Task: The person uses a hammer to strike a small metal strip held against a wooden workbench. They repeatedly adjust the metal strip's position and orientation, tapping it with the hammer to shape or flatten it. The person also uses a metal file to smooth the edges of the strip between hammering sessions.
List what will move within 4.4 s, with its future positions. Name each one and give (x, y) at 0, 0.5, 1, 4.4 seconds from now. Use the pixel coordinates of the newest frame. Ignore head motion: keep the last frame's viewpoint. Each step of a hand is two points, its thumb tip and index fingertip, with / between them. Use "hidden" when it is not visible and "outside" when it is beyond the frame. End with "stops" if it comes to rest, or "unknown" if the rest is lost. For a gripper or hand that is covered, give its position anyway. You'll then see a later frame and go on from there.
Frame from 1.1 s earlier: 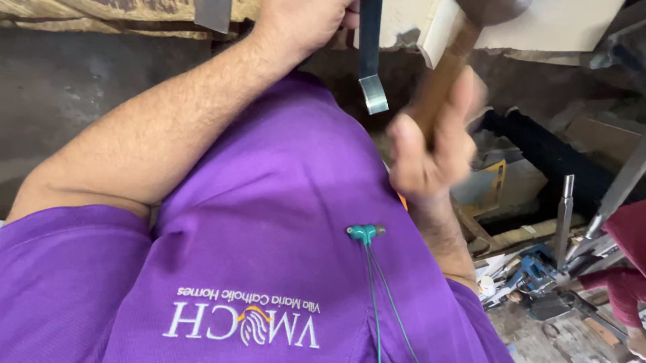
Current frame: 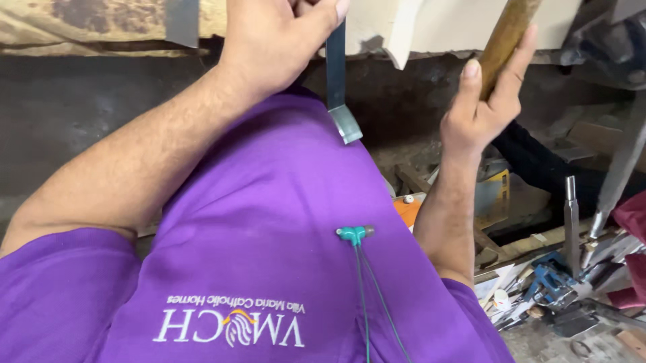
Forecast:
wooden-handled hammer: (508, 40) (481, 16) (484, 36) (484, 36)
dark metal strip with bent end: (336, 71) hidden hidden (350, 52)
curved white template piece: (404, 30) (404, 30) (337, 18) (370, 62)
right hand: (480, 65)/(551, 29) (462, 23)/outside (316, 37)/outside (339, 87)/(416, 28)

